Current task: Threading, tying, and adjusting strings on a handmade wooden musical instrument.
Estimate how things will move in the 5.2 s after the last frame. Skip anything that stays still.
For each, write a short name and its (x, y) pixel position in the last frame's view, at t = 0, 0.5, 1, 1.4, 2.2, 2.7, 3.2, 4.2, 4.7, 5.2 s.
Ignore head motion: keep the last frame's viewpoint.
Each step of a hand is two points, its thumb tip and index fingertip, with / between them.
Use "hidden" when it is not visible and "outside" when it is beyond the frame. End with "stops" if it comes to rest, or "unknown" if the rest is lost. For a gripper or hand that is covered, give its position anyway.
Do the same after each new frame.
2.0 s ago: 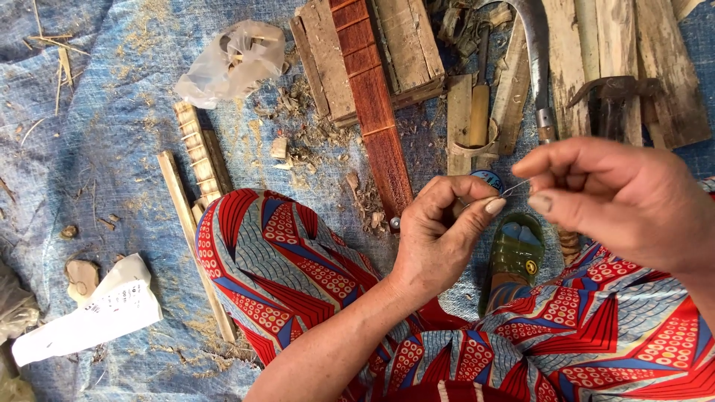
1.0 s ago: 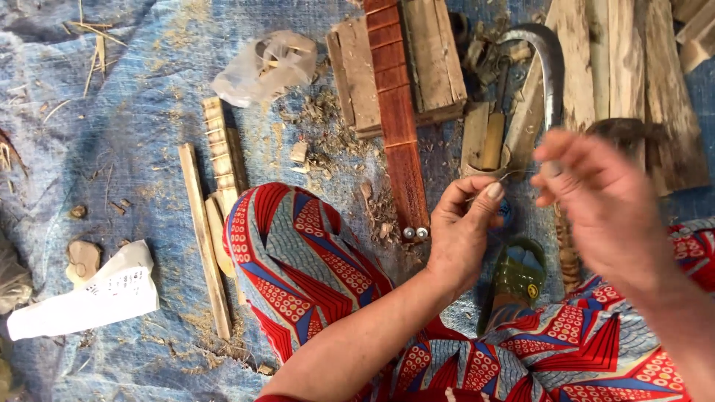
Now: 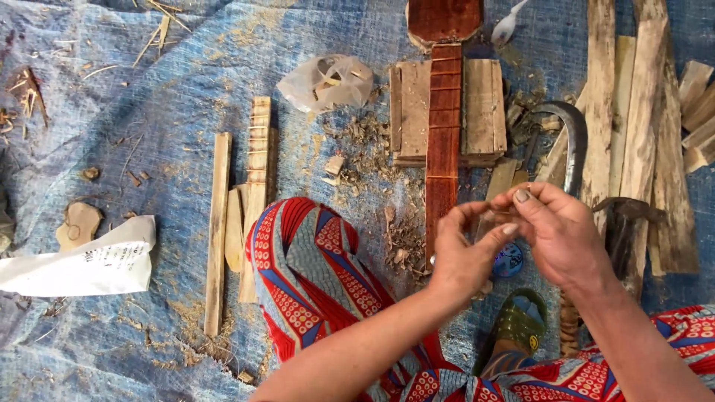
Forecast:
thin clear nylon string: (508, 212) (455, 157) (450, 126) (445, 114) (451, 69) (454, 64) (454, 70) (451, 97) (442, 100) (434, 106)
left hand: (507, 227)/(487, 209) (455, 143)/(453, 150) (447, 107)/(447, 114) (440, 86)/(438, 90) (406, 186)/(410, 155) (387, 193)/(392, 172) (383, 192)/(391, 171) (384, 177)/(392, 147) (418, 80)/(431, 46) (420, 78)/(431, 47)
right hand: (518, 201)/(505, 196) (464, 165)/(460, 169) (455, 137)/(454, 144) (455, 126)/(450, 129) (452, 69)/(449, 70) (454, 60)/(454, 61) (456, 66)/(457, 67) (455, 102)/(455, 106) (448, 107)/(449, 111) (440, 110)/(441, 112)

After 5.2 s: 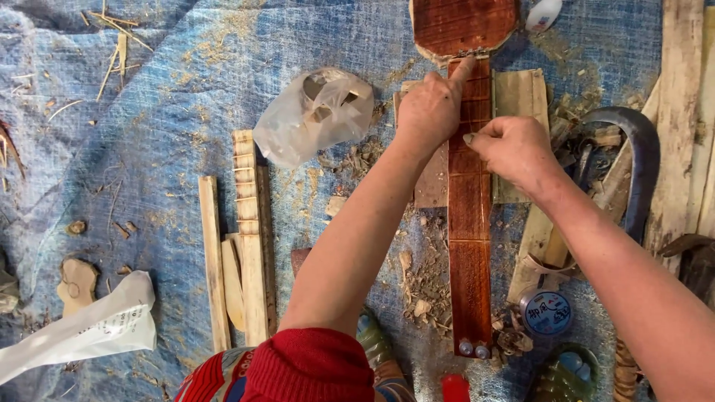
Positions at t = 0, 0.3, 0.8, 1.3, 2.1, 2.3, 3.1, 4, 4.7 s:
thin clear nylon string: (467, 134) (468, 138) (466, 161) (466, 195) (481, 220) (483, 242) (472, 289) stops
left hand: (449, 94)/(463, 53) (447, 93)/(458, 56) (439, 96)/(449, 63) (445, 101)/(458, 64) (434, 137)/(430, 105) (427, 179)/(416, 155) (449, 315)/(452, 306) (447, 307)/(449, 295) (428, 286)/(428, 274)
right hand: (476, 146)/(477, 147) (480, 149)/(478, 150) (475, 169)/(479, 173) (470, 203)/(476, 207) (487, 228)/(483, 220) (496, 242)/(488, 235) (489, 296)/(482, 286) (475, 327)/(474, 329) (464, 323)/(460, 321)

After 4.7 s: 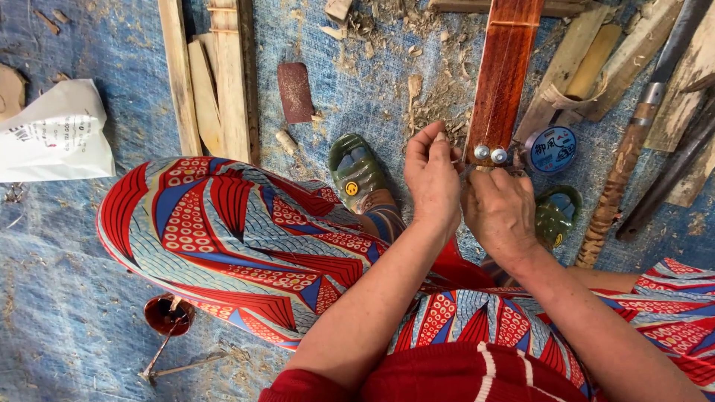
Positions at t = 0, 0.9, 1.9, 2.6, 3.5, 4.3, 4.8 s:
thin clear nylon string: (487, 147) (485, 127) (483, 137) (483, 137) (486, 129) (481, 136) (485, 109)
left hand: (441, 138)/(441, 127) (440, 139)/(441, 122) (447, 138)/(448, 121) (438, 132)/(438, 116) (438, 129)/(436, 109) (438, 124)/(434, 107) (427, 115)/(422, 99)
right hand: (474, 184)/(470, 180) (496, 115)/(499, 117) (490, 172)/(493, 174) (471, 184)/(471, 186) (510, 108)/(513, 117) (486, 188)/(487, 186) (458, 145)/(456, 154)

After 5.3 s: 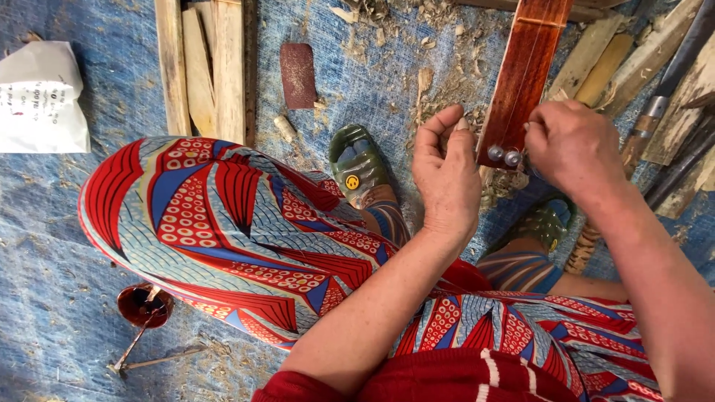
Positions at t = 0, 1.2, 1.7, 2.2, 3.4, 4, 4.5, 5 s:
thin clear nylon string: (505, 136) (497, 139) (499, 139) (483, 143) (492, 156) (497, 154) stops
left hand: (462, 128)/(460, 111) (470, 144)/(470, 126) (476, 164)/(473, 160) (465, 166)/(465, 170) (472, 186)/(471, 189) (479, 186)/(479, 189) (485, 184)/(483, 186) (487, 189)/(487, 186)
right hand: (542, 120)/(539, 133) (498, 194)/(496, 188) (482, 203)/(481, 200) (531, 158)/(528, 158) (597, 91)/(608, 72) (536, 126)/(551, 118) (531, 135)/(544, 124) (535, 143)/(541, 125)

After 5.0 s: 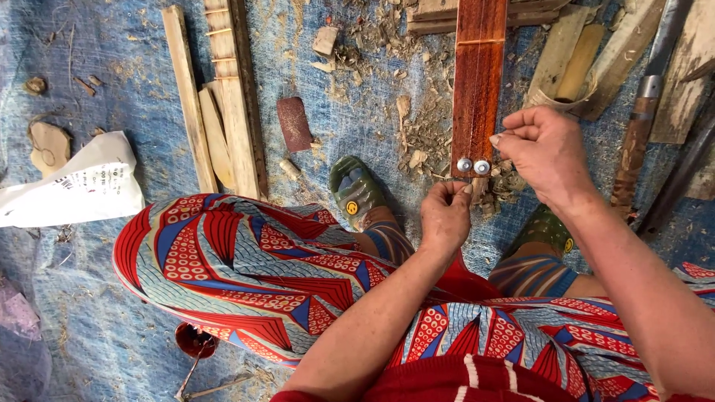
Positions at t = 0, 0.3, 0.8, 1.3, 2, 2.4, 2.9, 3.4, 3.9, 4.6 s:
thin clear nylon string: (471, 156) (473, 154) (471, 154) (468, 154) (469, 150) (469, 148) (461, 142) (458, 140) (468, 143) (470, 145)
left hand: (467, 193)/(468, 190) (462, 190)/(462, 188) (461, 191)/(461, 188) (460, 189)/(461, 187) (460, 181)/(461, 184) (460, 181)/(461, 183) (458, 179)/(460, 182) (456, 178)/(457, 183) (454, 180)/(457, 183) (451, 182)/(448, 173)
right hand: (501, 142)/(505, 125) (500, 153)/(498, 134) (511, 165)/(512, 155) (519, 158)/(518, 154) (488, 182)/(486, 179) (488, 183)/(487, 182) (463, 171)/(463, 169) (471, 143)/(470, 141) (510, 141)/(510, 140) (491, 183)/(484, 175)

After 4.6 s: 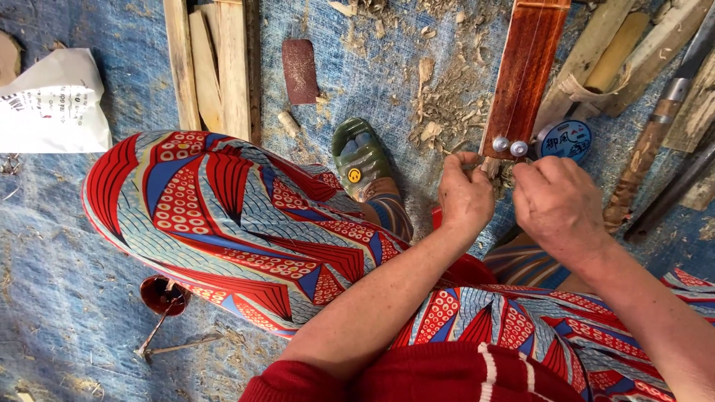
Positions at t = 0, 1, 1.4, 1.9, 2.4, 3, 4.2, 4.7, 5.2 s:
thin clear nylon string: (507, 134) (511, 132) (510, 134) (519, 137) (517, 129) (516, 134) (517, 150) (514, 159) (515, 160)
left hand: (477, 171)/(474, 162) (477, 178)/(474, 157) (476, 177)/(474, 158) (478, 176)/(480, 157) (475, 178)/(482, 157) (482, 177)/(482, 166) (498, 180)/(501, 177) (509, 183)/(513, 176) (509, 183)/(512, 178)
right hand: (524, 178)/(518, 169) (529, 131)/(529, 124) (525, 117)/(524, 114) (566, 162)/(565, 164) (517, 155)/(511, 151) (547, 126)/(547, 122) (524, 192)/(524, 186) (520, 194)/(519, 187) (520, 193)/(518, 185)

